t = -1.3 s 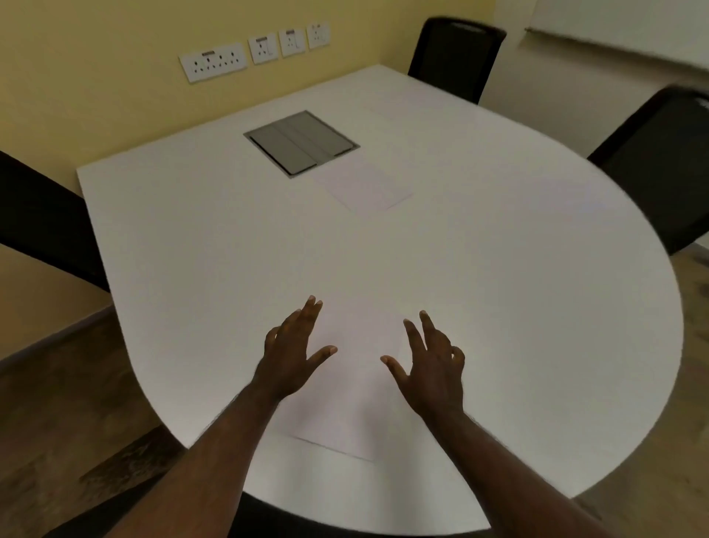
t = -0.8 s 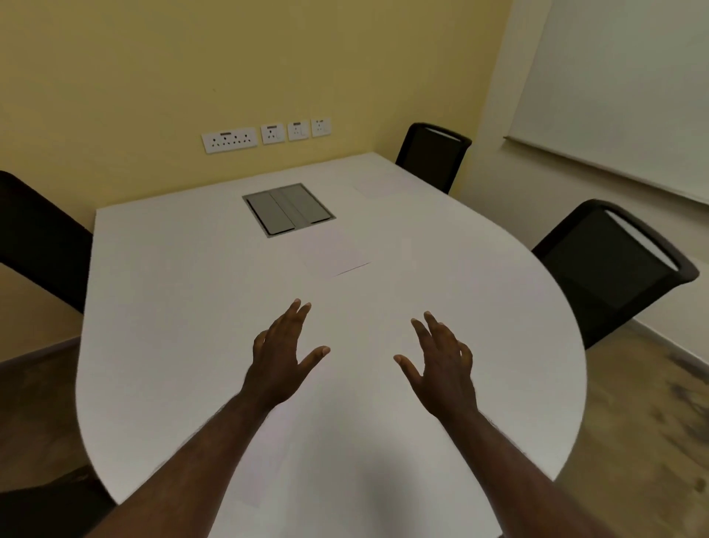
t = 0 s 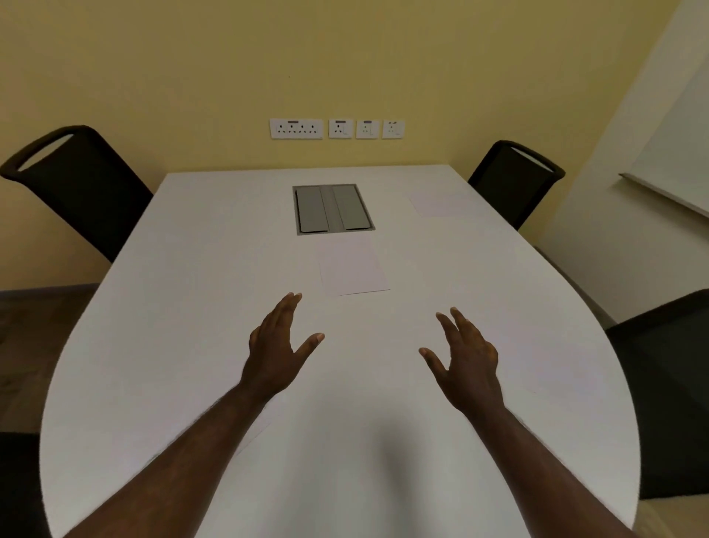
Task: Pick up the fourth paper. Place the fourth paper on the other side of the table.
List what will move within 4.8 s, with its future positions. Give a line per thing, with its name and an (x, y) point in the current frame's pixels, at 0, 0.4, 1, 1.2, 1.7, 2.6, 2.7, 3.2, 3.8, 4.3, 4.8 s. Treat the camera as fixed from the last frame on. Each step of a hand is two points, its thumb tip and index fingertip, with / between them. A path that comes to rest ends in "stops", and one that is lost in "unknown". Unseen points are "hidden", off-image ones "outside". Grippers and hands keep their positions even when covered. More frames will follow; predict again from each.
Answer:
white sheet of paper: (351, 265) (351, 265) (351, 265) (351, 265) (350, 265) (376, 217) (377, 213) (342, 204) outside hidden hidden
left hand: (319, 329)/(297, 293) (333, 296)/(316, 267) (339, 276)/(324, 258) (340, 277)/(327, 261) (342, 280)/(328, 265) (340, 230)/(331, 229) (343, 229)/(338, 229) (288, 239)/(288, 233) unknown
right hand: (423, 347)/(439, 314) (402, 294)/(412, 271) (377, 271)/(387, 253) (371, 270)/(380, 253) (372, 263)/(378, 260) (401, 219)/(400, 211) (408, 214)/(406, 206) (394, 214)/(393, 198) outside unknown

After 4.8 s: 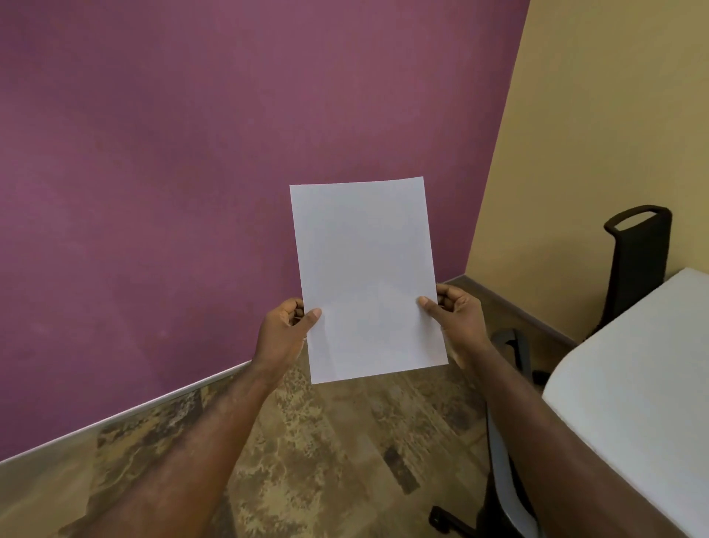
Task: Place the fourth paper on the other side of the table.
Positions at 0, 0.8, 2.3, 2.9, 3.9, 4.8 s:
white sheet of paper: (367, 277) (412, 203) (611, 167) outside outside outside
left hand: (319, 306)/(322, 300) (382, 207)/(383, 205) (583, 170)/(586, 170) (708, 185)/outside outside outside
right hand: (421, 297)/(422, 286) (437, 223)/(440, 218) (626, 182)/(634, 182) outside outside outside

